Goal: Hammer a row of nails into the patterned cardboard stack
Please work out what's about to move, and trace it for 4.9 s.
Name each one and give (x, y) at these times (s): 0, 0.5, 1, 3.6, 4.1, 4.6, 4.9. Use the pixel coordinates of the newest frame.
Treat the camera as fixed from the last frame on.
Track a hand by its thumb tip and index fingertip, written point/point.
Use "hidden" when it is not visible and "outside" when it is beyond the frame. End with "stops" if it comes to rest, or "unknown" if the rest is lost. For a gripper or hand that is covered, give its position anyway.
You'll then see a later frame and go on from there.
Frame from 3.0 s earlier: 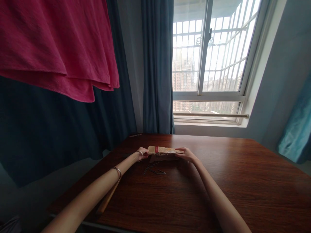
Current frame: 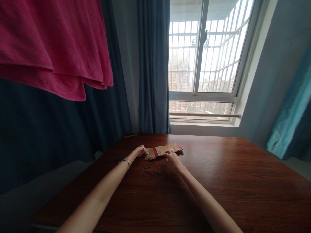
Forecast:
patterned cardboard stack: (164, 151) (178, 145) (203, 152) (204, 161) (211, 171) stops
small brown cardboard piece: hidden (163, 154) (163, 154) (185, 167) stops
left hand: (152, 153)/(147, 151) (166, 148)/(165, 146) (192, 162)/(190, 162) (187, 166)/(187, 164) (185, 166)/(186, 161) unknown
right hand: (166, 159)/(163, 157) (181, 152)/(180, 156) (201, 160)/(200, 156) unknown

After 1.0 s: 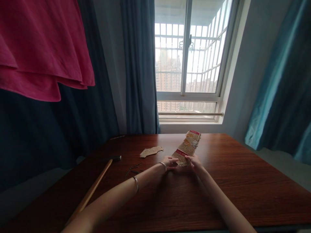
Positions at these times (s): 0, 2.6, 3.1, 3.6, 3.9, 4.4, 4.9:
patterned cardboard stack: (187, 148) (189, 157) (195, 165) (194, 164) (193, 165) (197, 165) (194, 167)
small brown cardboard piece: (151, 151) (171, 164) (172, 166) (171, 165) (170, 164) stops
left hand: (178, 158)/(176, 159) (173, 163)/(174, 161) (172, 163)/(173, 158) unknown

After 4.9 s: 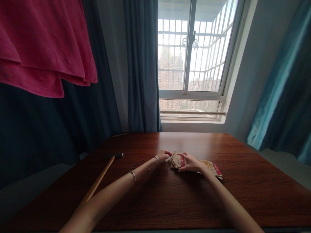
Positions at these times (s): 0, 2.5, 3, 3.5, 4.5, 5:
patterned cardboard stack: (195, 166) (195, 163) (195, 163) (194, 161) (191, 158) (190, 158)
small brown cardboard piece: (171, 161) (171, 163) (171, 166) (172, 167) stops
left hand: (168, 157)/(173, 156) (175, 158)/(173, 158) (172, 161)/(175, 160) (170, 165)/(173, 168) (174, 167)/(174, 166) (143, 153)/(144, 149)
right hand: (181, 172)/(178, 155) (187, 172)/(182, 159) (187, 172)/(182, 161) (181, 167)/(182, 161) (181, 165)/(182, 160) (187, 159)/(184, 155)

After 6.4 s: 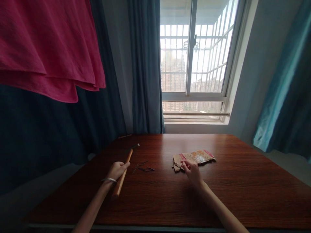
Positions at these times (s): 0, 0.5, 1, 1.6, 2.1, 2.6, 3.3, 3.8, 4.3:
wooden-handled hammer: (124, 170) (163, 185) (203, 186) (216, 192) (214, 193) stops
thin metal nail: hidden hidden hidden (143, 164) (163, 153) (174, 153) (172, 158) (179, 155) (177, 155)
left hand: (130, 163)/(124, 171) (168, 186)/(167, 185) (148, 164)/(149, 165) (143, 164)/(143, 166) (163, 152)/(164, 153) (174, 151)/(174, 151) (168, 157)/(167, 156) (117, 173)/(113, 179) (121, 170)/(120, 170)
right hand: (183, 163)/(180, 163) (168, 170)/(164, 172) (206, 176)/(204, 177) (216, 181)/(217, 185) (213, 182)/(221, 194) (198, 163)/(199, 166) (173, 158)/(172, 158) (179, 153)/(178, 154) (177, 153)/(176, 154)

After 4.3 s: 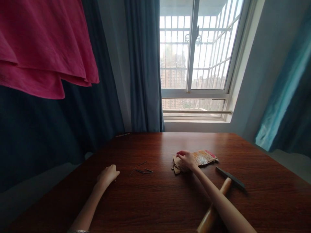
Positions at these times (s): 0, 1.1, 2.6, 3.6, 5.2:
left hand: (118, 172)/(116, 172) (156, 155)/(156, 157) (181, 178)/(177, 157) (179, 167)/(180, 170) (176, 163)/(177, 165)

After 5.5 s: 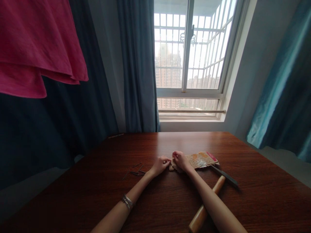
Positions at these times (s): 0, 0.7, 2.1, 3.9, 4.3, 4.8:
wooden-handled hammer: (211, 198) (211, 198) (211, 201) hidden (191, 167) (190, 166)
left hand: (170, 162)/(172, 162) (173, 154)/(174, 154) (173, 156)/(174, 156) stops

